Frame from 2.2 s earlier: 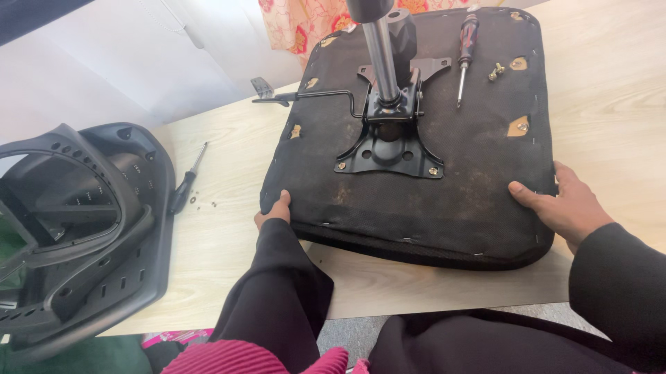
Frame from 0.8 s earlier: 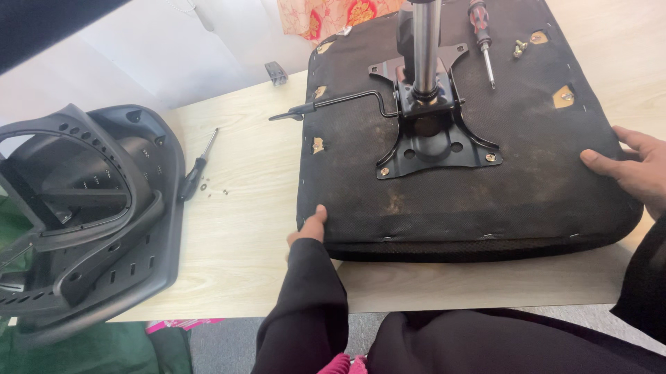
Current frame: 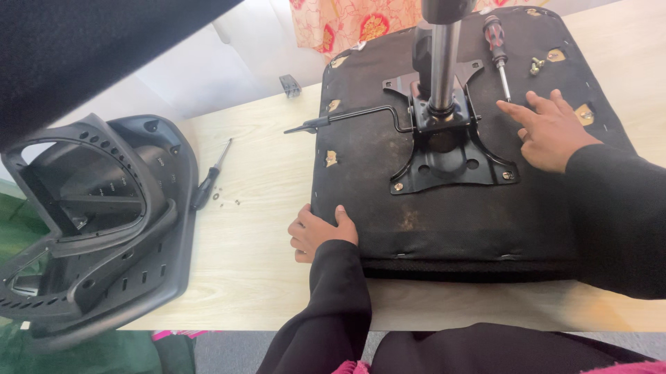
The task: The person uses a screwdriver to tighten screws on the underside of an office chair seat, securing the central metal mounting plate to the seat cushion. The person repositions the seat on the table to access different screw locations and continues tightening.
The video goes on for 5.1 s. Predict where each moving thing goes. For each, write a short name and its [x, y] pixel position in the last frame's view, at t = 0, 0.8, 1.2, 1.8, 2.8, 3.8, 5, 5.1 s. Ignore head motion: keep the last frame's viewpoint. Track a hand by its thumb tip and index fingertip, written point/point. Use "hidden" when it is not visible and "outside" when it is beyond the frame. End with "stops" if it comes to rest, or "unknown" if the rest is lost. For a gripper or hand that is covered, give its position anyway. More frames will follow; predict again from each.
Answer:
red and black screwdriver: [498, 56] [526, 114] [525, 118] [601, 117] [577, 104] [542, 111] [559, 111] [562, 109]
left hand: [339, 211]/[305, 210] [343, 211]/[307, 204] [423, 204]/[417, 180] [453, 208]/[452, 191] [478, 208]/[471, 177] [476, 203]/[492, 171] stops
right hand: [521, 132]/[500, 99] [552, 188]/[558, 181] [522, 145]/[548, 127] [558, 163]/[590, 99] [557, 112]/[582, 77] [543, 101]/[577, 38] [625, 38]/[603, 30] [641, 38]/[611, 33]

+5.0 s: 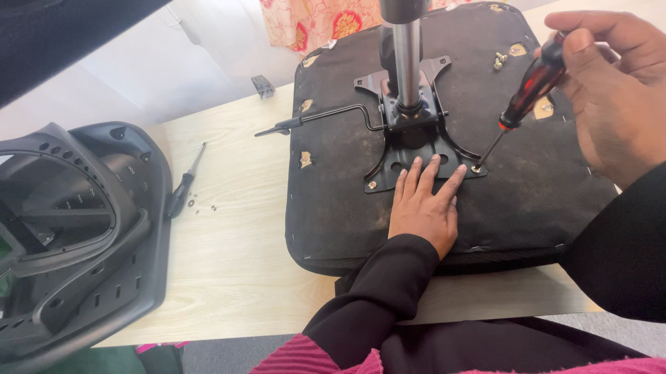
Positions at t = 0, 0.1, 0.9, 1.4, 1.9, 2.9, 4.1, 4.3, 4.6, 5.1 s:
right hand: [576, 33]/[557, 25] [590, 33]/[564, 28] [560, 45]/[559, 43] [567, 52]/[565, 42] [570, 48]/[573, 30] [583, 40]/[578, 21] [575, 37]/[572, 25] [590, 33]/[577, 22] [574, 42]/[576, 26] [561, 50]/[567, 34]

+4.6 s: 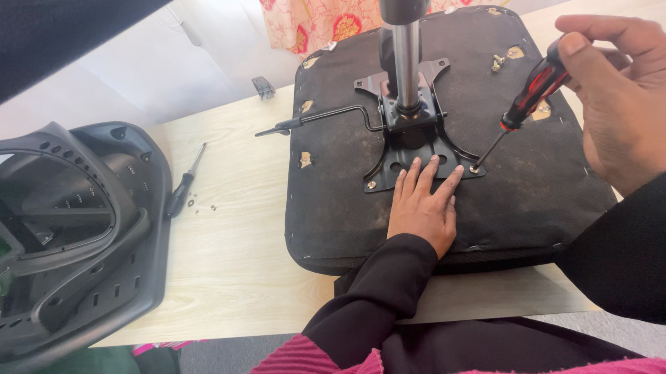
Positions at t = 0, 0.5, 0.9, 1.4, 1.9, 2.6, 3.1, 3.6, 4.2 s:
red and black screwdriver: [522, 105] [522, 105] [523, 104] [529, 107] [527, 114] [525, 118] [529, 118] [526, 118] [522, 119]
right hand: [573, 47]/[574, 32] [561, 55]/[566, 39] [561, 51]/[560, 33] [576, 51]/[569, 36] [582, 55]/[571, 48] [560, 75]/[569, 55] [579, 64]/[583, 41] [564, 72]/[574, 52] [572, 67]/[562, 52]

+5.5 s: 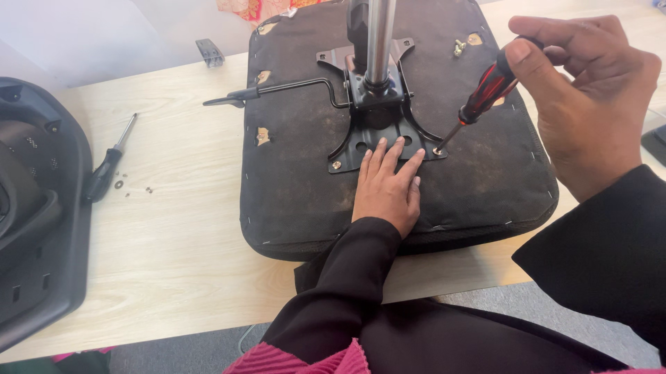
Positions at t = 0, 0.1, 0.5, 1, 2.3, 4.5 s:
right hand: [514, 51]/[519, 32] [522, 46]/[522, 28] [516, 53]/[522, 38] [530, 46]/[524, 28] [531, 48]/[533, 30] [535, 29]/[533, 12]

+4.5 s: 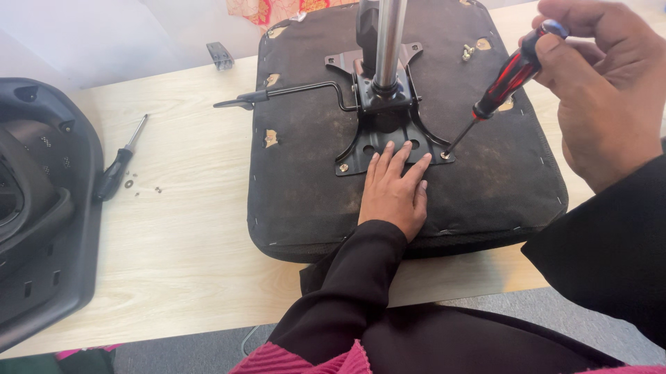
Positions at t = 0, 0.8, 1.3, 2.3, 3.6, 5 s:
right hand: [548, 36]/[547, 19] [547, 39]/[549, 21] [530, 50]/[544, 32] [515, 50]/[530, 27] [534, 40]/[521, 28] [541, 36]/[525, 27]

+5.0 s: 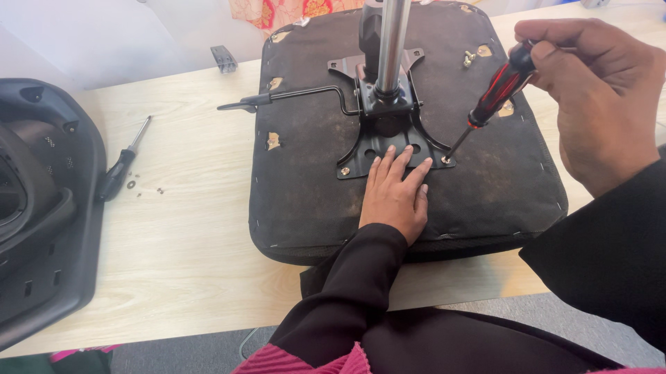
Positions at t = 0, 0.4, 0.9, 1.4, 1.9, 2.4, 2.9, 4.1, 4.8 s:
right hand: [541, 43]/[525, 35] [520, 57]/[527, 44] [538, 46]/[519, 41] [521, 54]/[524, 35] [521, 56]/[520, 40] [529, 52]/[518, 41] [516, 59]/[518, 52] [535, 50]/[520, 38] [528, 47]/[532, 29]

